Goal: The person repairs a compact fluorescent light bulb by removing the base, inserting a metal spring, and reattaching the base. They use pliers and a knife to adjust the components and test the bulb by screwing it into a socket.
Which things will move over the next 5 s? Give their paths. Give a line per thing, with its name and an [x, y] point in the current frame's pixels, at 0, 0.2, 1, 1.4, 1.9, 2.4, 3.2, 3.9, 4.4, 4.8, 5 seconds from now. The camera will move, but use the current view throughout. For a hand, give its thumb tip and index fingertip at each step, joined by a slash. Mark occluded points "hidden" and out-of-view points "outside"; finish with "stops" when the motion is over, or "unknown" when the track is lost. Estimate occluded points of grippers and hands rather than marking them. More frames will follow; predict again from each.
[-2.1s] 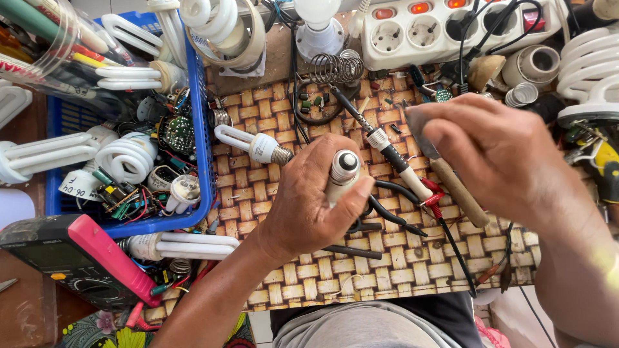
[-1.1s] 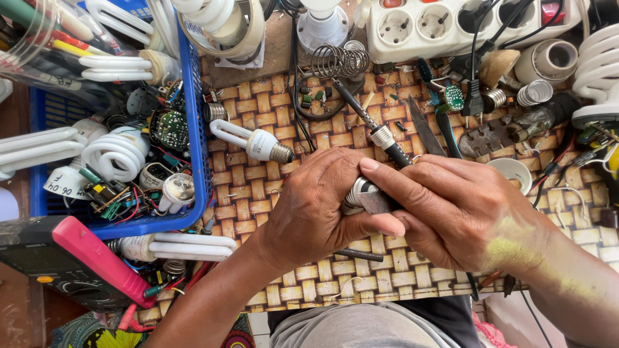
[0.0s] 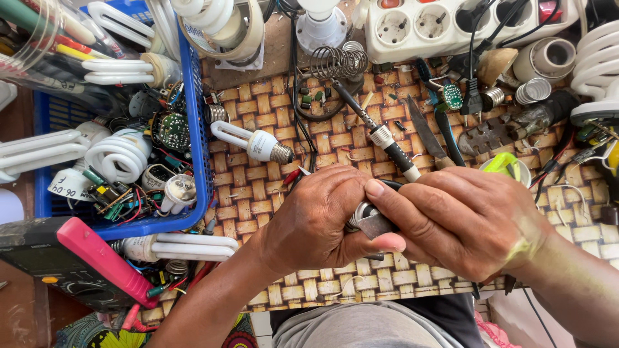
white spiral fluorescent bulb: [358, 215] [356, 210] [352, 187] [353, 194] [361, 217] [355, 202] [354, 178] [355, 175] [341, 159] [340, 163] [349, 165]
green utility cutter: [379, 226] [377, 219] [390, 195] [379, 201] [372, 187] [382, 207] [385, 180] [393, 152] [417, 110] [443, 118] [435, 143]
knife with wooden handle: [434, 148] [434, 148] [434, 148] [434, 148] [434, 148] [434, 148] [434, 148] [434, 148] [434, 148] [434, 148] [440, 98]
left hand: [396, 252]/[372, 199] [391, 242]/[376, 197] [388, 217]/[373, 175] [387, 226]/[376, 172] [392, 227]/[378, 200] [400, 238]/[372, 178] [377, 189]/[357, 145] [372, 177]/[353, 141] [356, 158]/[345, 133] [355, 162]/[344, 138] [360, 159]/[349, 139]
right hand: [376, 243]/[376, 184] [379, 234]/[374, 177] [402, 210]/[390, 152] [382, 215]/[370, 158] [381, 205]/[374, 148] [388, 229]/[374, 165] [400, 193]/[370, 151] [405, 171]/[373, 152] [400, 131]/[403, 121] [416, 155]/[433, 152] [451, 124]/[451, 116]

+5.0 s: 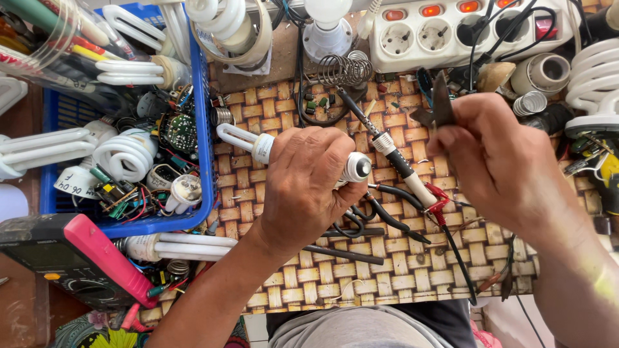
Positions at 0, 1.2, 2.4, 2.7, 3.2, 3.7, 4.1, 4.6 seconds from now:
white spiral fluorescent bulb: [352, 169] [363, 181] [367, 184] [359, 185] [360, 185] [369, 191] [355, 180] [352, 178]
knife with wooden handle: [442, 108] [385, 169] [388, 166] [384, 183] [381, 174] [382, 165] [382, 172] [394, 177]
left hand: [363, 164]/[352, 144] [376, 179]/[357, 156] [379, 193]/[360, 163] [373, 179]/[360, 158] [381, 185]/[356, 161] [384, 193]/[367, 168] [384, 186]/[362, 156] [377, 176]/[365, 153]
right hand: [451, 133]/[450, 125] [396, 184]/[374, 165] [392, 179]/[389, 182] [391, 192]/[374, 170] [387, 187]/[377, 175] [388, 176]/[397, 187] [388, 181]/[371, 169] [399, 181]/[382, 151]

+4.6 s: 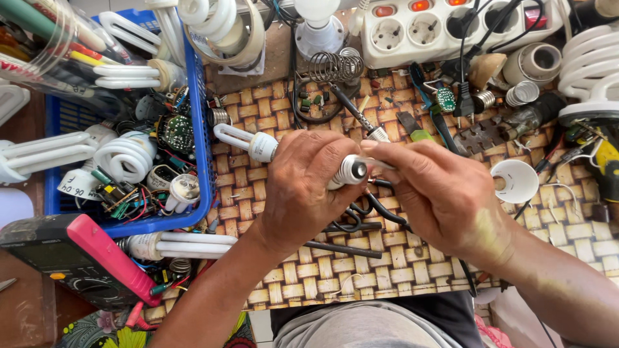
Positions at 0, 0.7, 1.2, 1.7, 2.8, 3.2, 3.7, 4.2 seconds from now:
knife with wooden handle: [377, 163] [355, 179] [352, 173] [357, 178] [385, 172] [394, 189] [413, 147] [429, 109]
left hand: [371, 168]/[358, 147] [366, 177]/[348, 144] [362, 172]/[344, 149] [367, 174]/[347, 145] [373, 182]/[350, 152] [373, 180]/[358, 157] [354, 150]/[347, 151] [337, 134]/[352, 129]
right hand: [391, 173]/[373, 144] [377, 195]/[359, 153] [369, 191]/[355, 152] [374, 193]/[359, 150] [376, 188]/[369, 156] [364, 191]/[372, 172] [399, 140]/[391, 114] [419, 121]/[399, 94]

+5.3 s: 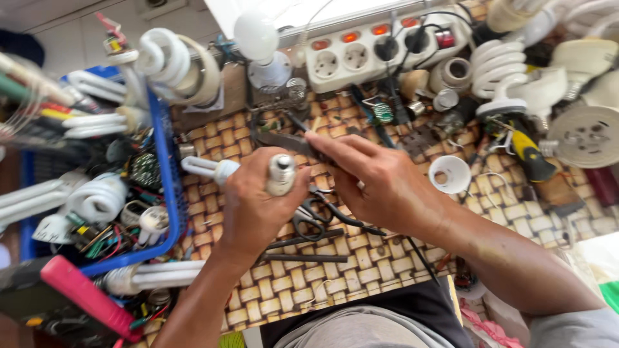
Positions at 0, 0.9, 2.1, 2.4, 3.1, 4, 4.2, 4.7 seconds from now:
white spiral fluorescent bulb: [280, 178] [400, 90] [500, 32] [492, 34] [497, 35] stops
knife with wooden handle: [298, 146] [410, 169] stops
left hand: [308, 171]/[290, 165] [340, 102]/[363, 99] [434, 92]/[436, 96] [441, 92]/[442, 98] [443, 95]/[440, 97] [447, 89]/[449, 91] [450, 87]/[450, 91] [451, 77]/[452, 81]
right hand: [334, 172]/[312, 134] [386, 127]/[424, 49] [475, 49]/outside [471, 49]/outside [461, 58]/outside [460, 45]/outside [462, 45]/outside [465, 46]/outside

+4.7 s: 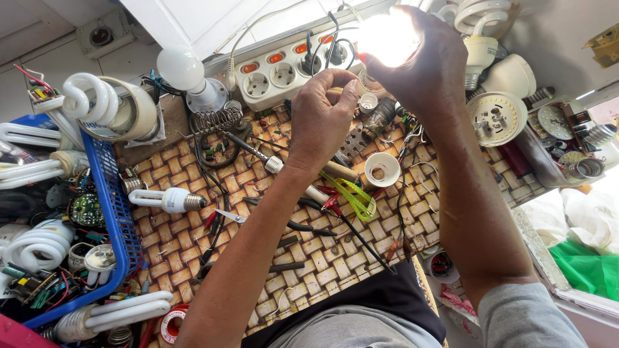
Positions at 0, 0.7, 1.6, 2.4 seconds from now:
white spiral fluorescent bulb: [389, 39] [435, 23] [463, 12] [461, 37]
left hand: [354, 83]/[358, 86] [357, 84]/[361, 88] [386, 83]/[390, 85] [356, 100]/[358, 101]
right hand: [364, 55]/[395, 8] [436, 14]/outside [439, 13]/[484, 10] [479, 11]/[495, 0]

